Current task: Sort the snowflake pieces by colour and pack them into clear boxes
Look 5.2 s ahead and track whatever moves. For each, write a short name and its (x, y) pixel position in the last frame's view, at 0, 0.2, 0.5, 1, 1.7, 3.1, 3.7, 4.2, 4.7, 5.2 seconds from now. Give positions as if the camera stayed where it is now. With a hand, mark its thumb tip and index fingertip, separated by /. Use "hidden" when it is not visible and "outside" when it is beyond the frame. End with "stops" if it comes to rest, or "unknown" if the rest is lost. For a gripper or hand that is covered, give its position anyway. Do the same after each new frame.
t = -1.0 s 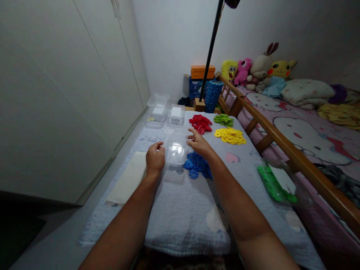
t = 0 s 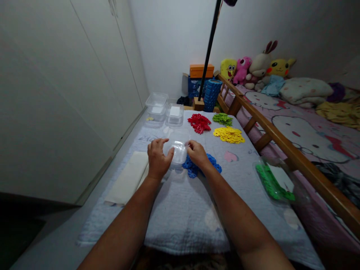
blue snowflake piece: hidden hidden hidden hidden hidden (210, 164) (208, 155) (177, 166) (178, 171) (178, 171)
left hand: (173, 150)/(170, 142) (188, 164)/(184, 155) (186, 161)/(183, 160) (183, 154)/(178, 158) (139, 139)/(137, 142) (163, 153)/(167, 146) (164, 157)/(167, 149) stops
right hand: (188, 148)/(184, 147) (188, 149)/(184, 147) (188, 149)/(185, 146) (187, 148)/(188, 142) (186, 147)/(187, 142) (212, 164)/(211, 161) (207, 153)/(210, 152) (180, 163)/(177, 164) (187, 160)/(184, 162) (203, 159)/(205, 156)

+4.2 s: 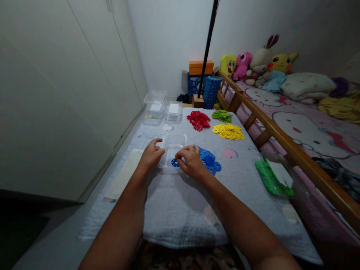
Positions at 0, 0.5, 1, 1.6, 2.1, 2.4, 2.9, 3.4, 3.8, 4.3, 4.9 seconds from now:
blue snowflake piece: hidden hidden hidden (191, 148) (181, 163) (182, 165) (182, 165) (182, 165) hidden hidden hidden
blue snowflake piece: hidden hidden hidden hidden hidden hidden (194, 151) (195, 146) (179, 160) stops
right hand: (179, 160)/(175, 161) (185, 156)/(182, 158) (202, 155)/(204, 153) (196, 149)/(196, 150) (180, 164)/(176, 165) (193, 151)/(189, 150) (195, 151)/(194, 148) (199, 146)/(195, 145) (183, 158)/(181, 159) (193, 152)/(189, 152) (192, 160)/(191, 156)

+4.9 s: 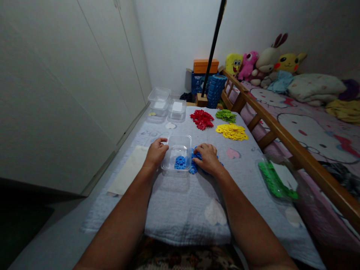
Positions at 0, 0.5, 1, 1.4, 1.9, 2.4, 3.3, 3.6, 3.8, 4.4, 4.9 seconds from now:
blue snowflake piece: hidden (196, 154) (186, 152) (182, 161) (182, 161) hidden hidden hidden hidden hidden hidden
blue snowflake piece: hidden hidden hidden hidden hidden (198, 149) (179, 166) (176, 166) (176, 166) (176, 166) hidden
blue snowflake piece: hidden hidden hidden hidden hidden hidden hidden hidden hidden (197, 150) (178, 162)
right hand: (194, 159)/(193, 155) (198, 154)/(197, 154) (192, 152)/(191, 152) (185, 159)/(183, 159) (196, 155)/(195, 152) (200, 149)/(199, 150) (182, 163)/(177, 165) (197, 151)/(193, 150) (196, 157)/(194, 154) (200, 151)/(198, 151) (183, 160)/(179, 160)

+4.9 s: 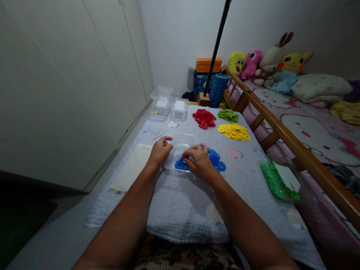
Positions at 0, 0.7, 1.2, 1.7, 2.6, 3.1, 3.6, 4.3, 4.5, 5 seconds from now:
blue snowflake piece: hidden hidden (213, 160) (213, 160) (180, 163) hidden hidden hidden hidden hidden
blue snowflake piece: hidden hidden hidden hidden hidden hidden (200, 150) (183, 152) (181, 157) (177, 161)
right hand: (185, 159)/(181, 159) (205, 150)/(202, 148) (215, 160)/(215, 158) (213, 156)/(216, 156) (182, 163)/(180, 165) (202, 150)/(200, 145) (200, 150)/(199, 149) (187, 152)/(184, 150) (185, 155)/(181, 155) (203, 147)/(199, 145)

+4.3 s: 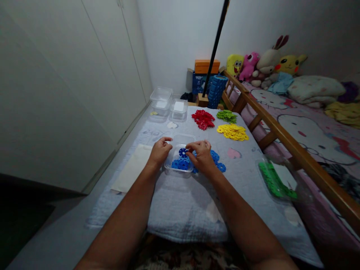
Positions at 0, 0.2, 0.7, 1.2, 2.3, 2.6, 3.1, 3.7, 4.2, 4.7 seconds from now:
blue snowflake piece: (183, 152) (181, 158) (177, 162) hidden hidden hidden hidden hidden hidden hidden
blue snowflake piece: hidden hidden hidden (201, 152) (184, 157) (180, 153) (180, 153) (180, 153) hidden hidden
blue snowflake piece: hidden hidden hidden hidden hidden hidden hidden (198, 152) (187, 154) (185, 155)
right hand: (187, 153)/(184, 150) (185, 156)/(181, 155) (203, 147)/(199, 146) (199, 153)/(198, 150) (189, 151)/(185, 150) (192, 158)/(190, 148) (192, 163)/(189, 155) (200, 150)/(197, 152) (193, 150)/(190, 150) (191, 151)/(187, 152)

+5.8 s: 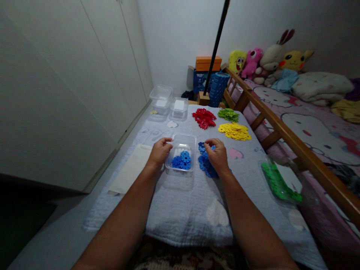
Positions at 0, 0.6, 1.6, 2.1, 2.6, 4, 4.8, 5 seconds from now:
blue snowflake piece: (202, 146) (186, 153) hidden hidden hidden hidden hidden hidden
blue snowflake piece: hidden hidden (203, 148) (202, 146) (184, 156) hidden hidden hidden
blue snowflake piece: hidden hidden hidden hidden hidden (205, 151) (187, 155) hidden
right hand: (205, 145)/(203, 146) (191, 150)/(188, 151) (204, 149)/(204, 146) (205, 145)/(204, 146) (188, 152)/(186, 153) (208, 148)/(208, 148) (190, 151)/(188, 153) (192, 151)/(190, 152)

